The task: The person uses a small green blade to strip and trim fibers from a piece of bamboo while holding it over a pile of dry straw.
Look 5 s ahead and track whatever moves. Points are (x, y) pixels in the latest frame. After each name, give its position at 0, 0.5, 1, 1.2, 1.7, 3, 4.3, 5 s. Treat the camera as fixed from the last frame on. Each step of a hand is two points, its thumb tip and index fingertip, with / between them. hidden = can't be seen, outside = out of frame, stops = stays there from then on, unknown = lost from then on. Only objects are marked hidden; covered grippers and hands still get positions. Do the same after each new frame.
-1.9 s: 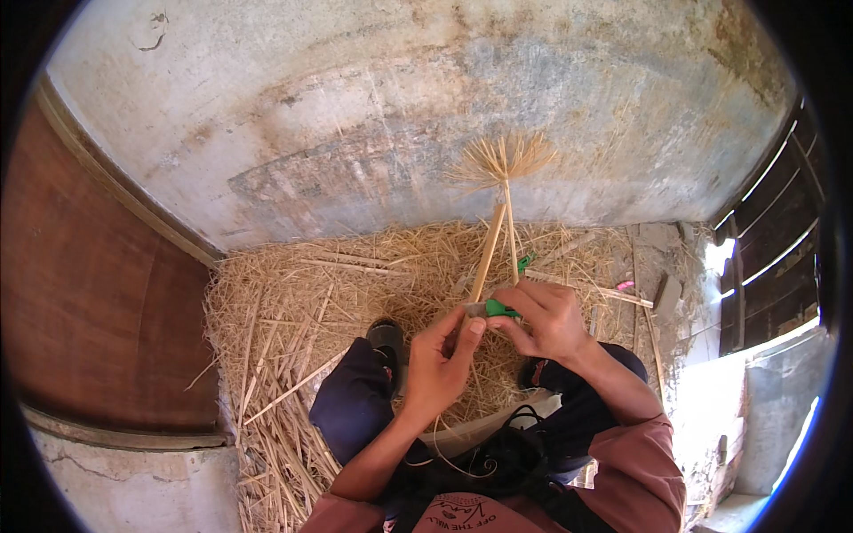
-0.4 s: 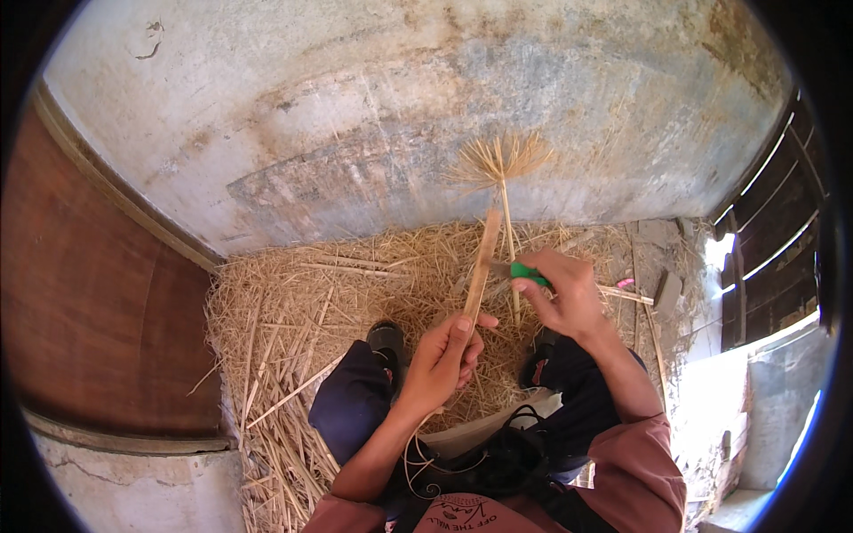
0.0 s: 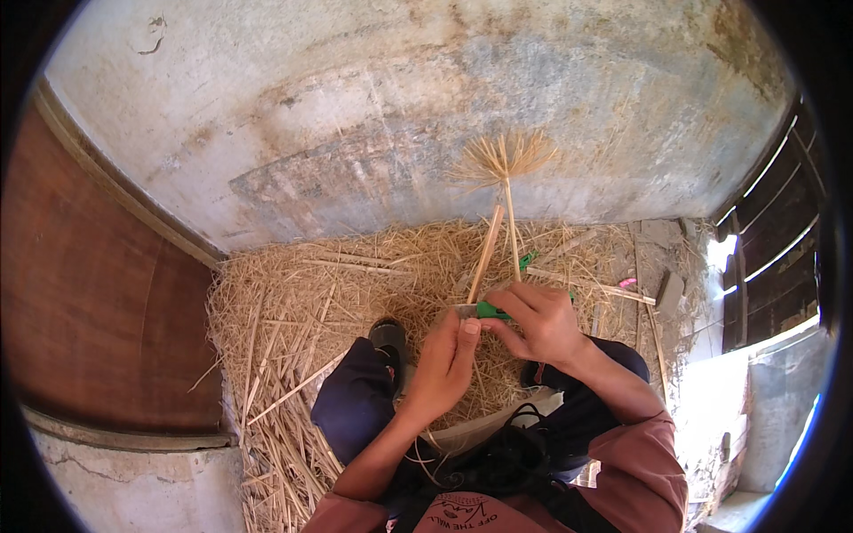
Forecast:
small green-handled knife: (484, 310) (484, 306) (492, 298) (499, 291) (531, 255) (491, 309) (504, 296) (507, 281)
left hand: (469, 321)/(477, 331) (470, 320)/(466, 326) (470, 321)/(468, 328) (469, 321)/(470, 331) (473, 327)/(472, 336) (474, 323)/(469, 303) (479, 327)/(466, 299) (478, 326)/(472, 308)
right hand: (485, 321)/(492, 300) (485, 316)/(491, 298) (491, 311)/(500, 290) (495, 303)/(506, 283) (523, 266)/(535, 249) (490, 322)/(496, 298) (500, 310)/(505, 288) (502, 294)/(510, 274)

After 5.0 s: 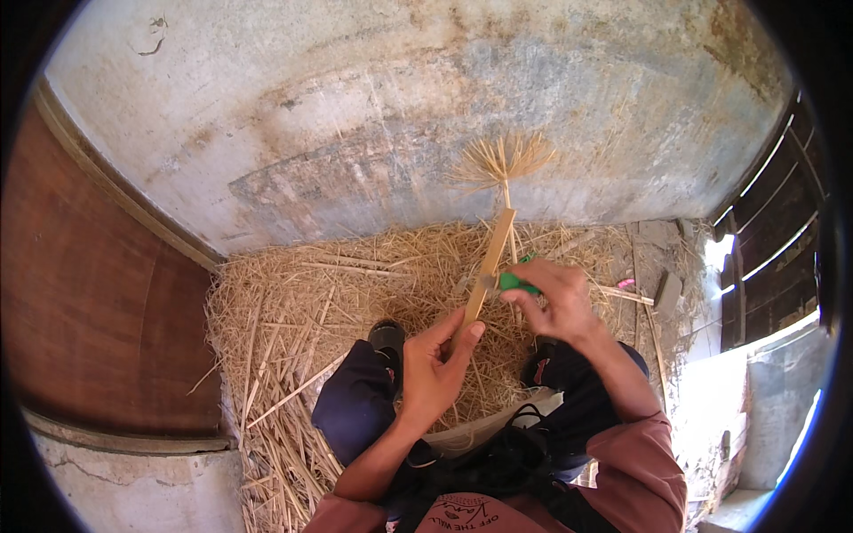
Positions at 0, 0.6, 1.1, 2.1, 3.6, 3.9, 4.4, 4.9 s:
small green-handled knife: (507, 281) (555, 249) (534, 254) (584, 235) (537, 249) (497, 295) (488, 309) (484, 313)
flat bamboo strip with peeled fibers: (484, 280) (467, 272) (397, 294) (477, 296) (454, 261) (470, 268) (476, 268) (476, 271)
left hand: (478, 327)/(472, 309) (459, 313)/(477, 308) (423, 297)/(420, 281) (441, 323)/(439, 306) (460, 307)/(466, 311) (468, 317)/(472, 325) stops
right hand: (501, 295)/(509, 274) (552, 254)/(554, 227) (518, 264)/(522, 247) (560, 249)/(553, 238) (533, 258)/(537, 248) (494, 311)/(501, 287) (486, 325)/(493, 298) (483, 326)/(490, 301)

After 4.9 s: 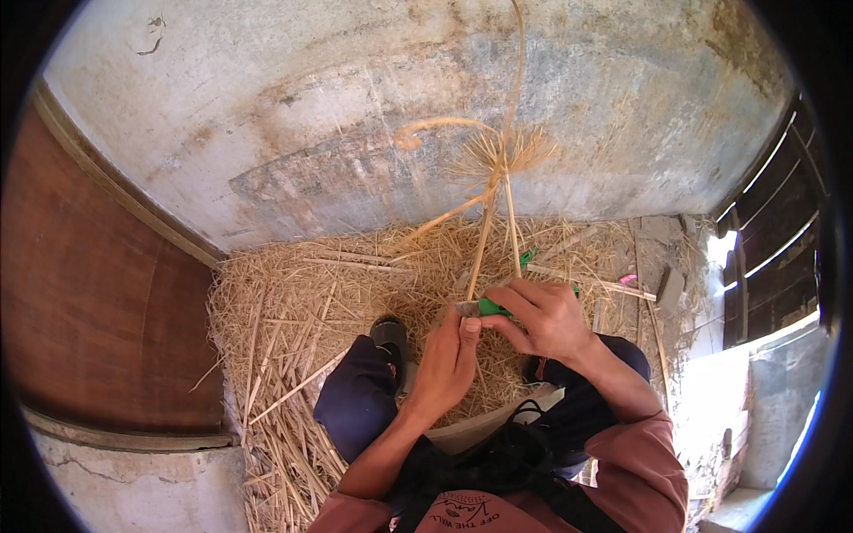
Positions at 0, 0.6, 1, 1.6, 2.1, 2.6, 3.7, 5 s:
small green-handled knife: (485, 308) (494, 290) (500, 284) (539, 241) (491, 300) (500, 282) (488, 302) (503, 282)
flat bamboo strip with peeled fibers: (477, 265) (479, 269) (484, 270) (493, 283) (479, 262) stops
right hand: (484, 322)/(491, 296) (493, 303)/(500, 281) (499, 298)/(508, 278) (530, 250)/(533, 237) (490, 312)/(497, 291) (500, 294)/(506, 273) (488, 316)/(494, 293) (500, 293)/(507, 272)

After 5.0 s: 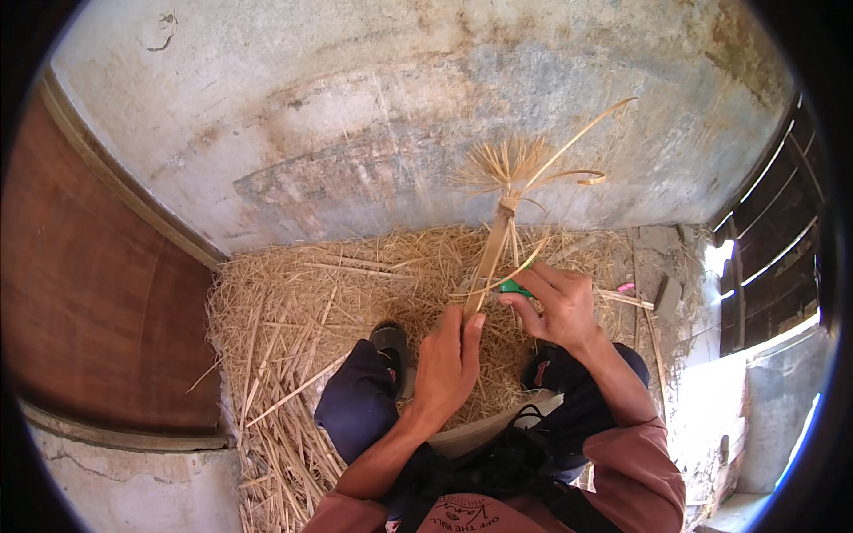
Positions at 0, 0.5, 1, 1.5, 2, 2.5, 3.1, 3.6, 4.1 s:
small green-handled knife: (507, 286) (540, 246) (500, 294) (478, 319) (480, 313) (523, 258) (539, 242) (558, 230) (498, 302)
flat bamboo strip with peeled fibers: (485, 272) (498, 282) (483, 271) (471, 272) (471, 273) (487, 282) (498, 284) (507, 273) (489, 268)
right hand: (504, 297)/(511, 276) (545, 252)/(534, 263) (500, 308)/(503, 286) (480, 334)/(483, 313) (481, 328)/(487, 308) (515, 279)/(524, 263) (540, 252)/(534, 250) (559, 238)/(548, 239) (496, 315)/(501, 296)

